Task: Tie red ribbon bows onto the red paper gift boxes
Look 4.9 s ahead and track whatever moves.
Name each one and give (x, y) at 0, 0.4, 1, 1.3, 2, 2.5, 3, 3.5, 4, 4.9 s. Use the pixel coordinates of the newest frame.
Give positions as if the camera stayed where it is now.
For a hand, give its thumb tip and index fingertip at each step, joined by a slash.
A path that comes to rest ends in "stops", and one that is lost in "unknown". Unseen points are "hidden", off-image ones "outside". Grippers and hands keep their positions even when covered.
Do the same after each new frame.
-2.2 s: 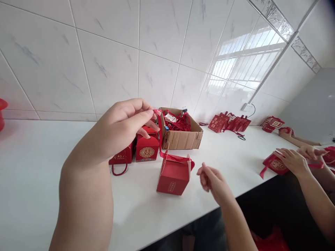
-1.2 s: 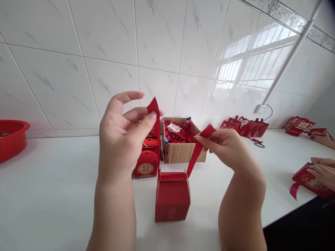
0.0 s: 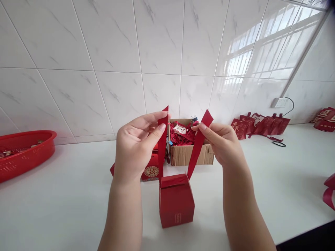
red paper gift box: (176, 202) (191, 195) (193, 195) (194, 195) (192, 197) (190, 198) (192, 198) (192, 199) (192, 197) (192, 196)
red satin ribbon: (175, 180) (190, 175) (191, 174) (193, 175) (190, 176) (190, 177) (194, 154) stops
left hand: (167, 126)/(166, 115) (175, 126)/(175, 111) (179, 127)/(179, 112) (178, 126)/(179, 112) (182, 127)/(180, 111) (183, 127)/(183, 113) (192, 134)/(192, 114) (191, 137)/(182, 110) (194, 134)/(193, 133) (186, 137)/(187, 147)
right hand: (199, 125)/(192, 130) (208, 123)/(205, 131) (215, 120)/(210, 123) (217, 120)/(209, 124) (218, 118)/(208, 124) (219, 118)/(211, 123) (198, 130)/(194, 130) (195, 138)/(188, 138) (197, 131)/(193, 141) (197, 143)/(203, 151)

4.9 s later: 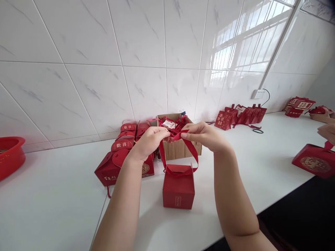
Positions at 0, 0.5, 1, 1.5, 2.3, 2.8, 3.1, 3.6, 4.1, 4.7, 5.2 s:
red paper gift box: (178, 188) (179, 188) (179, 188) (179, 189) (177, 195) (176, 194) (178, 191) (180, 187) (180, 188) (179, 190) (179, 191)
red satin ribbon: (178, 146) (178, 146) (179, 145) (183, 143) (175, 151) (177, 155) (178, 163) (177, 165) (178, 166) stops
left hand: (171, 132)/(172, 142) (168, 135)/(177, 135) (176, 138)/(181, 133) (167, 133)/(167, 134) (153, 143)/(154, 143) (149, 152)/(150, 154) (138, 161)/(138, 160) (134, 172)/(133, 169) (138, 171)/(134, 172) (148, 173)/(146, 173) (155, 174)/(157, 175)
right hand: (181, 136)/(188, 144) (178, 139)/(188, 147) (177, 137)/(193, 145) (188, 135)/(185, 141) (195, 135)/(196, 139) (205, 137)/(204, 141) (210, 143)/(209, 147) (209, 163)/(209, 168) (213, 166)/(211, 170) (214, 168)/(209, 172) (208, 174)/(196, 167)

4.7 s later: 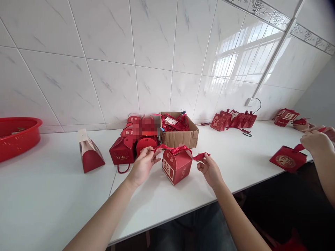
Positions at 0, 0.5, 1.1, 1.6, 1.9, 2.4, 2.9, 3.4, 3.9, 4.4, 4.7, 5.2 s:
red paper gift box: (177, 166) (177, 166) (177, 167) (177, 166) (177, 166) (177, 167) (176, 167) (175, 170) (173, 174) (178, 177) (177, 164) (180, 165)
red satin ribbon: (178, 150) (178, 150) (179, 150) (179, 149) (179, 149) (178, 150) (177, 155) (177, 156) (177, 140) (181, 141) (180, 147) (182, 150)
left hand: (155, 150)/(153, 151) (160, 152)/(160, 155) (161, 152)/(161, 157) (153, 146)/(151, 146) (151, 147)/(149, 147) (138, 154)/(137, 153) (122, 172)/(122, 171) (122, 141)/(122, 142) (172, 106)/(168, 94) (171, 100)/(163, 88) (149, 102)/(141, 98) (152, 123)/(153, 119)
right hand: (204, 153)/(201, 156) (199, 155)/(191, 152) (194, 158)/(187, 154) (219, 139)/(211, 138) (211, 131)/(208, 140) (205, 142)/(204, 149) (210, 148)/(210, 154) (225, 134)/(222, 143) (188, 103)/(187, 111) (199, 99)/(198, 107) (226, 104)/(226, 109) (221, 119)/(218, 122)

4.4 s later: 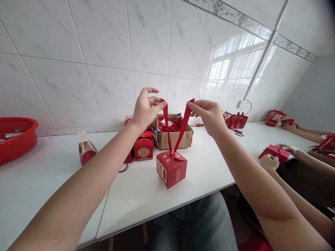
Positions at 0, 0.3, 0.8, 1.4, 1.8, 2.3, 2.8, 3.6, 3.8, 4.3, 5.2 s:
red paper gift box: (172, 170) (172, 160) (175, 161) (174, 162) (175, 162) (173, 161) (173, 162) (173, 161) (173, 161) (175, 162) (176, 165)
red satin ribbon: (174, 139) (174, 145) (176, 148) (175, 151) (175, 151) (173, 152) (173, 153) (174, 152) (175, 154) (178, 153) (178, 152)
left hand: (166, 104)/(159, 94) (146, 106)/(139, 102) (149, 124)/(151, 121) (172, 151)/(168, 151) (175, 148)/(170, 151) (173, 153)/(167, 153) (168, 153)/(165, 153) (168, 156)/(165, 154) (168, 157)/(164, 154) (168, 159)/(165, 156) (180, 146)/(178, 151)
right hand: (189, 103)/(188, 109) (212, 107)/(213, 111) (209, 120)/(208, 123) (180, 150)/(178, 149) (177, 153)/(179, 154) (175, 154)/(178, 156) (175, 153)/(179, 156) (178, 148)/(181, 151) (179, 149)/(186, 158) (185, 148)/(185, 147) (180, 151)/(180, 147)

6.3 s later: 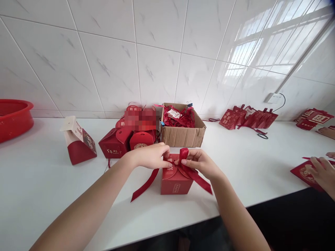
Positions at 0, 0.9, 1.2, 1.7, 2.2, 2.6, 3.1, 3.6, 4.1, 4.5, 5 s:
red paper gift box: (176, 177) (164, 181) (163, 181) (165, 181) (165, 181) (166, 179) (166, 179) (167, 180) (161, 186) (165, 183) (165, 187)
red satin ribbon: (180, 162) (175, 169) (173, 166) (174, 165) (173, 167) (174, 166) (172, 164) (172, 163) (170, 173) stops
left hand: (172, 166)/(165, 160) (176, 150)/(178, 154) (173, 147)/(160, 152) (169, 158)/(165, 159) (167, 162)/(170, 158) (169, 163)/(169, 160) (165, 160)/(170, 156) (166, 167)/(162, 164) (164, 166)/(166, 169) (164, 167)/(168, 168) (163, 170)/(164, 168)
right hand: (182, 161)/(180, 163) (169, 162)/(169, 168) (169, 159)/(170, 169) (173, 159)/(176, 155) (169, 162)/(170, 160) (171, 163)/(169, 162) (173, 162)/(174, 160) (172, 161)/(177, 159) (172, 179)/(172, 168) (182, 165)/(180, 152) (183, 175)/(181, 172)

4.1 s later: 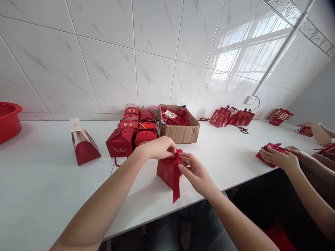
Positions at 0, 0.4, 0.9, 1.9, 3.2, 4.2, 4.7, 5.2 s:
left hand: (171, 156)/(173, 159) (171, 157)/(174, 158) (171, 160)/(171, 158) (169, 160)/(167, 156) (171, 160)/(178, 154) (176, 154)/(172, 158) (180, 159)/(170, 156) (182, 157)/(174, 158)
right hand: (180, 164)/(177, 157) (185, 155)/(182, 146) (187, 162)/(185, 161) (188, 161)/(173, 156) (191, 164)/(171, 164) (191, 165)/(172, 164) (191, 165)/(172, 166) (189, 161)/(184, 158)

